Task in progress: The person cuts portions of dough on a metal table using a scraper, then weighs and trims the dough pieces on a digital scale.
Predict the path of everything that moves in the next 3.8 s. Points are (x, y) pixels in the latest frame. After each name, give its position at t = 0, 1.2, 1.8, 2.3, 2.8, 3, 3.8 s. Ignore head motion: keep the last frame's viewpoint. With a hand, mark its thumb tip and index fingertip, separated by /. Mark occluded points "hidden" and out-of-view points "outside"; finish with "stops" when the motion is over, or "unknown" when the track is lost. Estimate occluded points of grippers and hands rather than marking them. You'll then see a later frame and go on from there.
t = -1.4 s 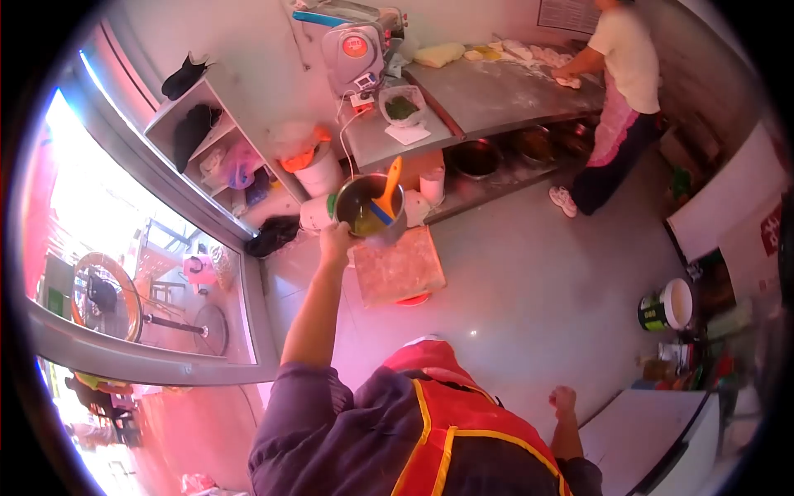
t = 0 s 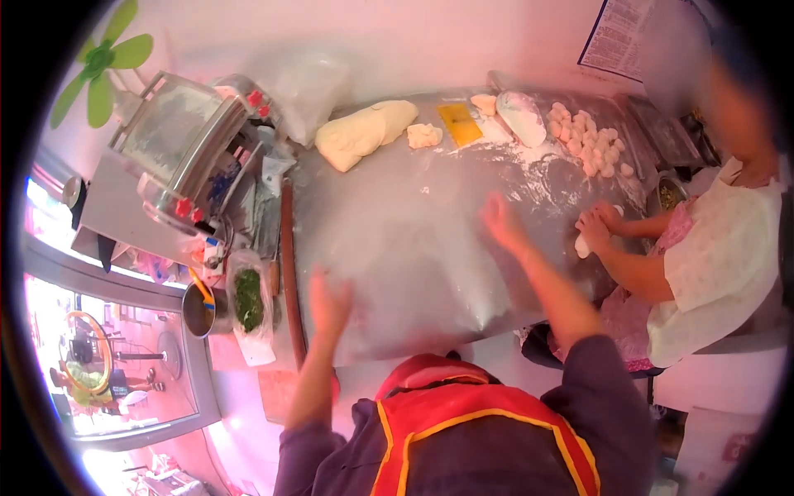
yellow dough scraper: (458, 124) (455, 132) (454, 124) (511, 154) (503, 146) (462, 142) (419, 161)
left hand: (346, 284)/(325, 266) (391, 221)/(374, 207) (391, 219)/(371, 207) (447, 142)/(434, 124) (436, 216)/(448, 198) (408, 152)/(403, 129) (410, 136)/(401, 122)
right hand: (482, 212)/(489, 196) (454, 124)/(464, 107) (451, 111)/(449, 107) (510, 138)/(520, 133) (506, 131)/(510, 125) (465, 125)/(472, 110) (407, 131)/(404, 119)

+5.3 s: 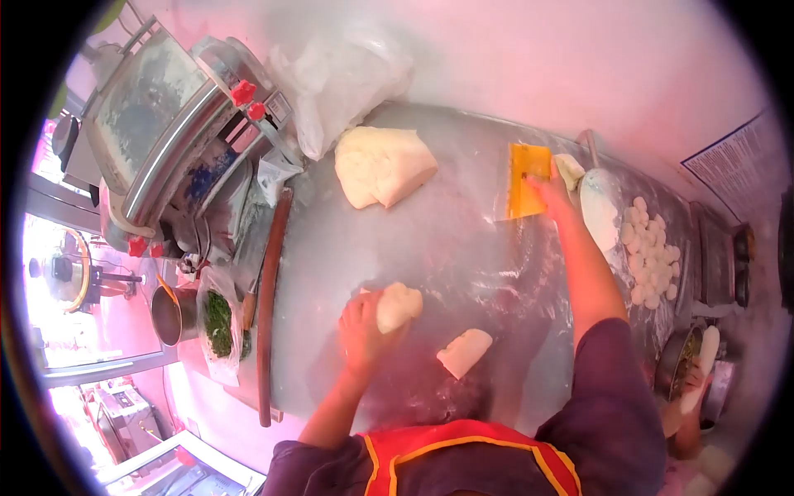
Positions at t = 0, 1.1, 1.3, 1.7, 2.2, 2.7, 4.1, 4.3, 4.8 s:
yellow dough scraper: (526, 181) (566, 316) (569, 359) (555, 416) (544, 429) (528, 391) (521, 388) stops
small lumpy dough scrap: (569, 170) (569, 170) (569, 170) (569, 170) (569, 170) (569, 170) (515, 253) (489, 269) (494, 237)
thick dough portion: (396, 306) (402, 311) (373, 284) (440, 285) (457, 258) (471, 279) (403, 302) (398, 304) (379, 288)
left hand: (404, 323)/(382, 295) (394, 325)/(375, 291) (371, 271)/(372, 264) (440, 285)/(433, 237) (448, 236)/(440, 216) (470, 293)/(473, 254) (405, 315)/(391, 288) (401, 316)/(390, 288) (374, 286)/(357, 255)
right hand: (528, 179)/(541, 158) (576, 322)/(597, 288) (579, 365)/(609, 335) (561, 422)/(594, 396) (545, 438)/(576, 414) (534, 398)/(555, 378) (511, 268)/(519, 241) (482, 280)/(496, 256) (521, 262)/(534, 244)

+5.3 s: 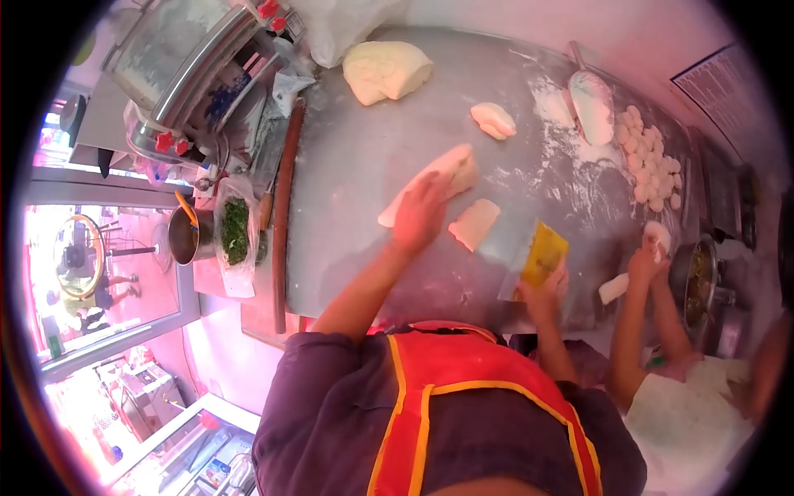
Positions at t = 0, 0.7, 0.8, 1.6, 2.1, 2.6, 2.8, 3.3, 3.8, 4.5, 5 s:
yellow dough scraper: (537, 258) (481, 234) (410, 249) (334, 237) (369, 234) (354, 220) (398, 218) (402, 219) (376, 201) (483, 290) (511, 432)
thick dough portion: (432, 184) (374, 235) (366, 238) (368, 223) (364, 223) (357, 226) (357, 226) (383, 212) (375, 217) (406, 250) (492, 381)
triangular dough piece: hidden hidden hidden (342, 257) (315, 274) stops
left hand: (446, 208)/(439, 176) (382, 252)/(365, 220) (371, 268)/(348, 232) (350, 265)/(327, 254) (383, 242)/(355, 213) (375, 263)/(351, 245) (372, 269)/(344, 238) (408, 229)/(373, 191) (400, 226)/(371, 195) (407, 254)/(398, 219) (472, 353)/(496, 335)
right hand: (522, 281)/(566, 257) (491, 262)/(497, 236) (439, 272)/(432, 235) (362, 249)/(333, 219) (407, 258)/(373, 225) (382, 238)/(354, 206) (427, 238)/(414, 194) (433, 243)/(419, 205) (402, 220)/(375, 183) (491, 320)/(514, 291) (502, 445)/(528, 437)

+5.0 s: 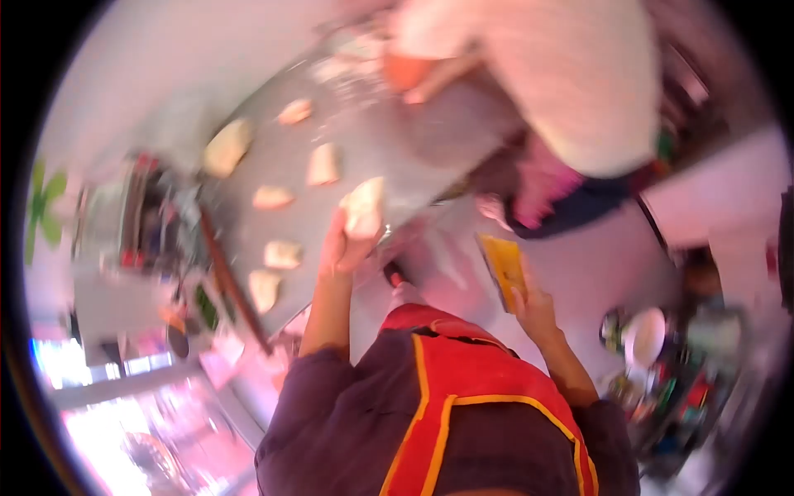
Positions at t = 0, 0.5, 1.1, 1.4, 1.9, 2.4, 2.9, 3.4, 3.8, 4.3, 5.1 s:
yellow dough scraper: (501, 269) (610, 380) (612, 428) (625, 437) (640, 428) (605, 449) (660, 427) (727, 421) (750, 410) hidden hidden
thick dough portion: (363, 208) (649, 292) (722, 307) (726, 315) (728, 329) (736, 398) (748, 403) stops
left hand: (331, 205)/(359, 190) (641, 261)/(648, 281) (724, 292)/(721, 307) (729, 302)/(728, 313) (734, 320)/(731, 328) (744, 390)/(737, 396) (753, 403)/(749, 404) (752, 398)/(753, 398) (750, 397)/(748, 394) (748, 401)/(747, 398) (747, 394)/(746, 393)
right hand: (514, 292)/(522, 256) (605, 389)/(625, 377) (611, 434)/(621, 437) (624, 442)/(632, 442) (641, 432)/(645, 434) (602, 448)/(602, 457) (659, 428)/(658, 440) (724, 422)/(727, 431) unknown

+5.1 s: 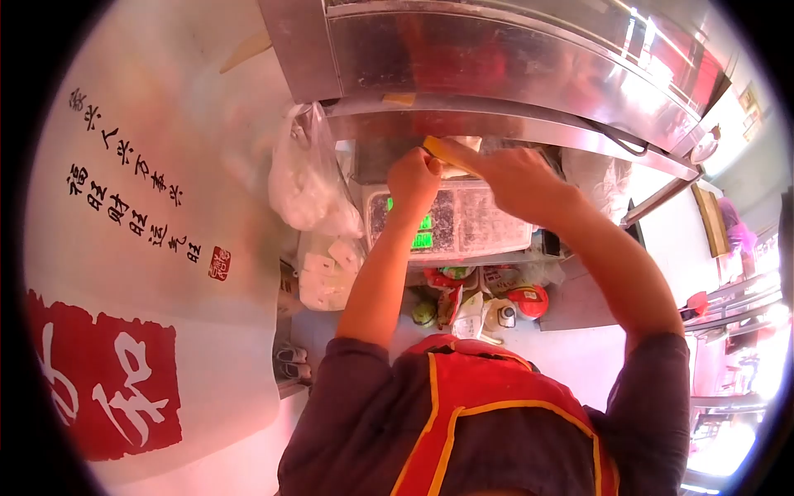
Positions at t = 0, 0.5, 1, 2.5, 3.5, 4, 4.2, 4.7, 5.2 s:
yellow dough scraper: (449, 154) (555, 202) (521, 188) (564, 252) (578, 298) (564, 243) (515, 182) (464, 151) (533, 206)
left hand: (433, 158)/(428, 161) (377, 199)/(380, 194) (371, 178)/(381, 168) (383, 171)/(385, 174) (465, 131)/(449, 116) (456, 153)/(452, 145) (453, 151)/(447, 148) (465, 177)/(459, 175) (394, 145)/(386, 150)
right hand: (502, 175)/(437, 139) (604, 239)/(592, 193) (563, 211)/(541, 164) (592, 256)/(584, 209) (601, 302)/(600, 263) (586, 262)/(591, 218) (553, 223)/(542, 177) (508, 189)/(474, 144) (562, 238)/(564, 198)

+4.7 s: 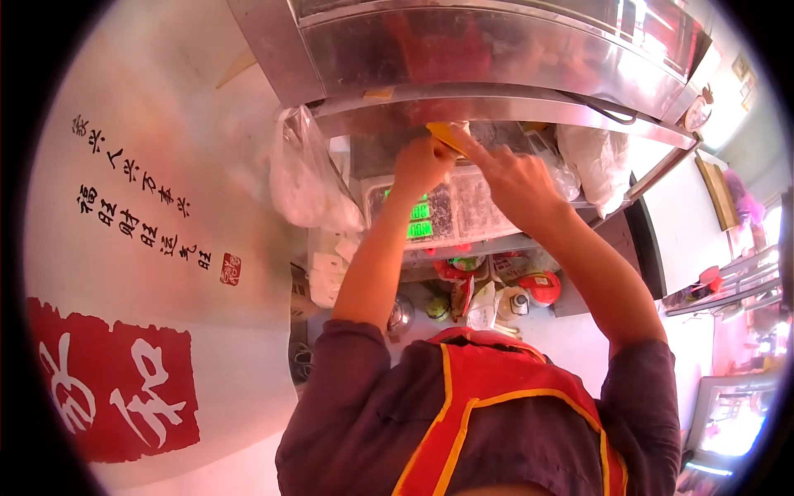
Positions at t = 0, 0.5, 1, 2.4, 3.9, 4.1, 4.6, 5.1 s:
yellow dough scraper: (448, 136) (520, 183) (582, 240) (641, 495) hidden hidden hidden hidden
thick dough portion: (457, 136) (452, 139) (452, 139) (625, 418) hidden hidden hidden hidden
left hand: (457, 164)/(451, 162) (384, 139)/(378, 145) (415, 120)/(395, 104) (637, 403)/(635, 416) unknown
right hand: (497, 169)/(456, 128) (555, 212)/(549, 171) (603, 261)/(614, 223) outside unknown

